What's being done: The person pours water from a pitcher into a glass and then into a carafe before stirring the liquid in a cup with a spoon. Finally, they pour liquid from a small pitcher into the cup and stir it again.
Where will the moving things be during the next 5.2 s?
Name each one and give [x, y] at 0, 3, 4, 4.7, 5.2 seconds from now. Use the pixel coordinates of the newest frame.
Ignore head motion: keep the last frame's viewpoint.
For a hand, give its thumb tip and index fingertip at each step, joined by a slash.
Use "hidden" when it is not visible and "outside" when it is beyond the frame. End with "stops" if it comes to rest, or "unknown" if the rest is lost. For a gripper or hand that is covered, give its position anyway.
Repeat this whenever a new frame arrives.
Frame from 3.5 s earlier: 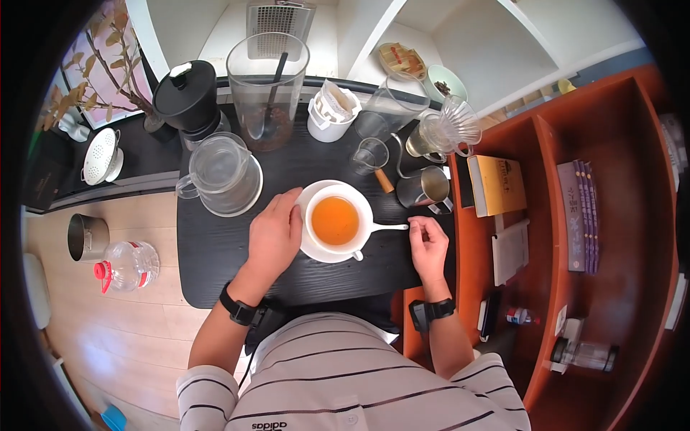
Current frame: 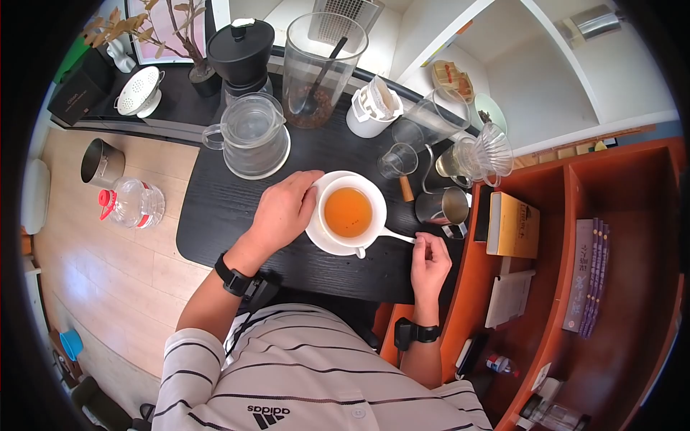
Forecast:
right hand: [420, 237]/[419, 235] [420, 238]/[419, 235] [357, 259]/[376, 247] [359, 253]/[364, 249] [359, 252]/[364, 248]

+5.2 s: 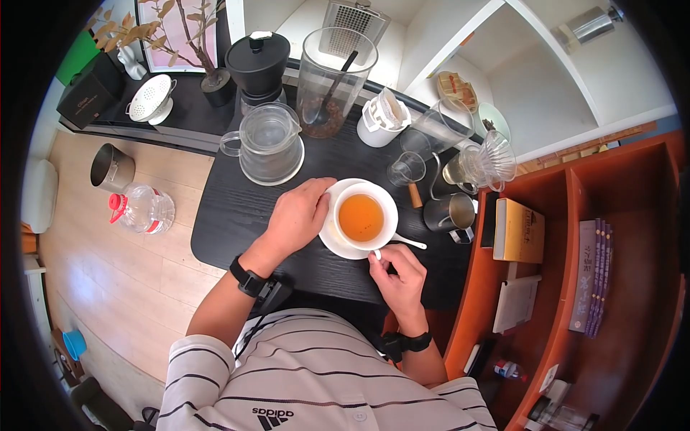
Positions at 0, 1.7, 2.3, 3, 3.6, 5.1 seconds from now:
right hand: [370, 255]/[375, 251] [376, 255]/[363, 257] [375, 256]/[364, 258] [378, 256]/[367, 258] [391, 251]/[378, 253] [432, 246]/[432, 261]

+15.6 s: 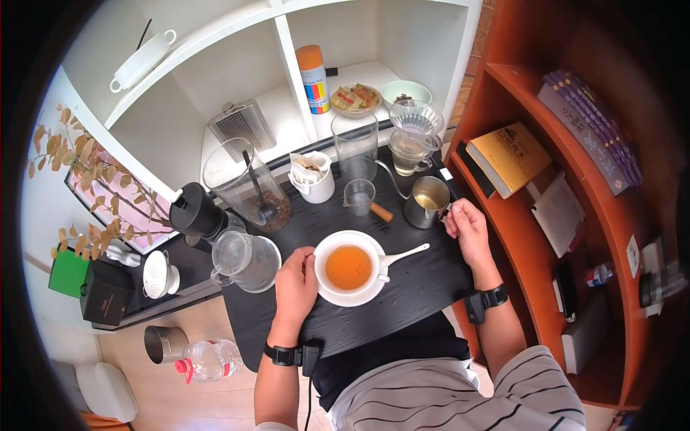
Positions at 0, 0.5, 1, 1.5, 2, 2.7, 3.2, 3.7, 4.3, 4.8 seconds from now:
steel gooseneck kettle: [427, 201] [429, 202] [431, 201] [437, 204] [449, 215] [450, 220] [444, 225] [405, 220] [418, 237] [421, 223]
right hand: [454, 203]/[448, 216] [453, 207]/[451, 220] [453, 211]/[454, 222] [458, 214]/[460, 226] [481, 204]/[484, 221] [477, 202]/[493, 214] [468, 208]/[487, 216] [425, 201]/[446, 212] [436, 216]/[455, 226] [440, 204]/[461, 218]

